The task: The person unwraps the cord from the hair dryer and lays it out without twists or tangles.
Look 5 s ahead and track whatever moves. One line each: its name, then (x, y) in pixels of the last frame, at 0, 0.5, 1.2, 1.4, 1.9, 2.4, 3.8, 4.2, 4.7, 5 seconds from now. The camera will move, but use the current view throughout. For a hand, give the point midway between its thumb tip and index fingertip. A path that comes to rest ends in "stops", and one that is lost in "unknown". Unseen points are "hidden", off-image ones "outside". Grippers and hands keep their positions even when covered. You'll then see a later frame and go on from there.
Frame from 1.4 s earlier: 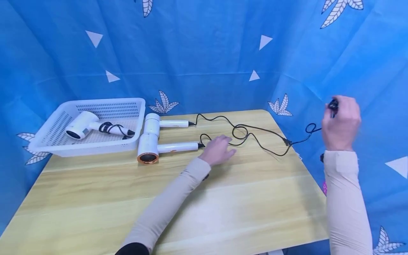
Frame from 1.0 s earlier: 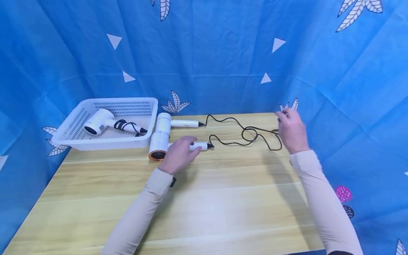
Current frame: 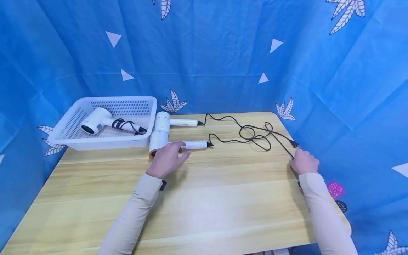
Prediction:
white hair dryer with black grille: (100, 120) (100, 120) (100, 120) (100, 120) (100, 120) (102, 118) (105, 119) (113, 105) (140, 104) (156, 112)
black power cord of the black-grille hair dryer: (123, 124) (123, 124) (123, 124) (123, 124) (123, 124) (119, 124) (118, 118) (131, 105) (165, 101) (182, 109)
left hand: (185, 150) (172, 151) (101, 121) (90, 117) (81, 117) (85, 121) (85, 117) (96, 106) (118, 101) (138, 109)
right hand: (294, 160) (292, 157) (211, 117) (184, 112) (137, 113) (129, 128) (127, 117) (141, 103) (179, 99) (197, 107)

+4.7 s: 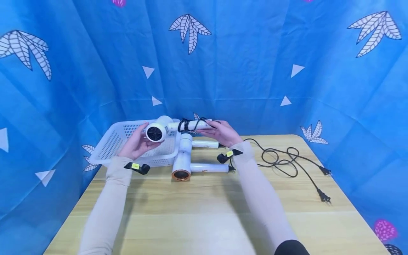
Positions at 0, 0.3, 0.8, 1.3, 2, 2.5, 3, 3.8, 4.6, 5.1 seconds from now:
white hair dryer with black grille: (166, 127) (180, 135) (193, 149) (195, 154) (193, 156) (194, 157) (195, 158) (193, 156) (187, 152) (185, 150)
black power cord of the black-grille hair dryer: (189, 125) (204, 132) (220, 148) (224, 152) (223, 155) (226, 157) (231, 158) (229, 155) (222, 149) (219, 152)
left hand: (148, 125) (165, 132) (183, 148) (186, 154) (184, 155) (185, 155) (186, 156) (184, 155) (179, 152) (177, 150)
right hand: (202, 123) (218, 130) (233, 145) (243, 147) (239, 157) (241, 154) (247, 146) (249, 143) (246, 154) (243, 159)

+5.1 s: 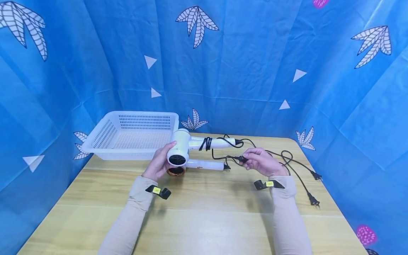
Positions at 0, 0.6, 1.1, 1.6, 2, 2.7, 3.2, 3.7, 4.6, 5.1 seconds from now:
white hair dryer with black grille: (184, 145) (185, 146) (188, 149) (192, 154) (192, 154) (188, 150) (186, 148) (184, 147) (186, 148) (189, 150)
left hand: (174, 144) (175, 145) (180, 148) (183, 151) (183, 151) (180, 149) (178, 147) (176, 146) (178, 146) (181, 148)
right hand: (241, 158) (240, 160) (247, 153) (254, 144) (260, 139) (261, 137) (255, 146) (250, 155) (251, 158) (256, 151)

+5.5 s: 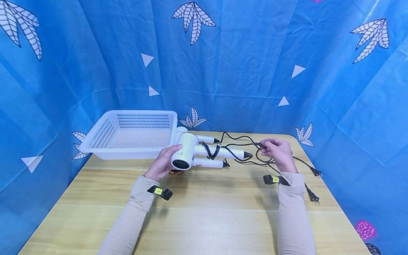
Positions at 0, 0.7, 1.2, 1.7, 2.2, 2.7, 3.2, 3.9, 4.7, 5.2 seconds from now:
white hair dryer with black grille: (188, 149) (189, 150) (187, 148) (182, 144) (182, 143) (182, 143) (184, 145) (188, 149) (186, 148) (184, 145)
black power cord of the black-grille hair dryer: (219, 149) (220, 147) (222, 146) (223, 157) (225, 160) (226, 159) (227, 156) (234, 146) (239, 139) (243, 141)
left hand: (181, 147) (181, 148) (179, 146) (173, 142) (172, 142) (173, 142) (175, 143) (179, 147) (177, 146) (176, 143)
right hand: (260, 142) (269, 130) (272, 132) (267, 142) (264, 146) (264, 146) (269, 140) (279, 129) (295, 126) (300, 129)

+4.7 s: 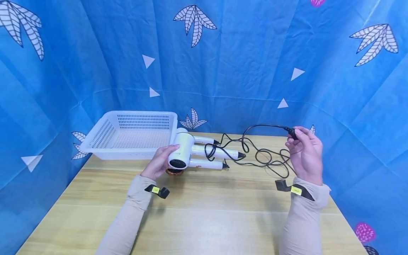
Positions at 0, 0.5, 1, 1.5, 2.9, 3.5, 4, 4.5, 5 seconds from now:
black power cord of the black-grille hair dryer: (238, 141) (242, 144) (250, 147) (257, 165) (256, 164) (257, 147) (269, 133) (287, 135) (295, 143)
right hand: (294, 129) (299, 132) (311, 135) (307, 141) (288, 140) (302, 129) (340, 128) (375, 133) (393, 142)

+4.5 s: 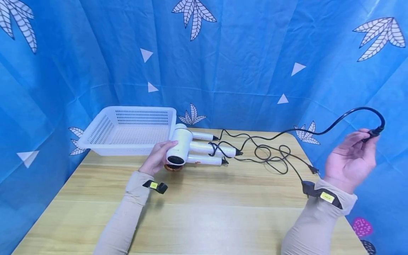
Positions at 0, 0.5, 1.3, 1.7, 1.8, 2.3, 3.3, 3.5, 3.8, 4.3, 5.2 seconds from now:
black power cord of the black-grille hair dryer: (287, 131) (295, 140) (268, 156) (260, 159) (258, 160) (250, 167) (238, 177) (236, 176) (233, 173) (229, 169) (231, 169)
right hand: (376, 130) (394, 139) (342, 129) (325, 127) (322, 127) (305, 126) (259, 129) (247, 139) (232, 156) (221, 153) (237, 152)

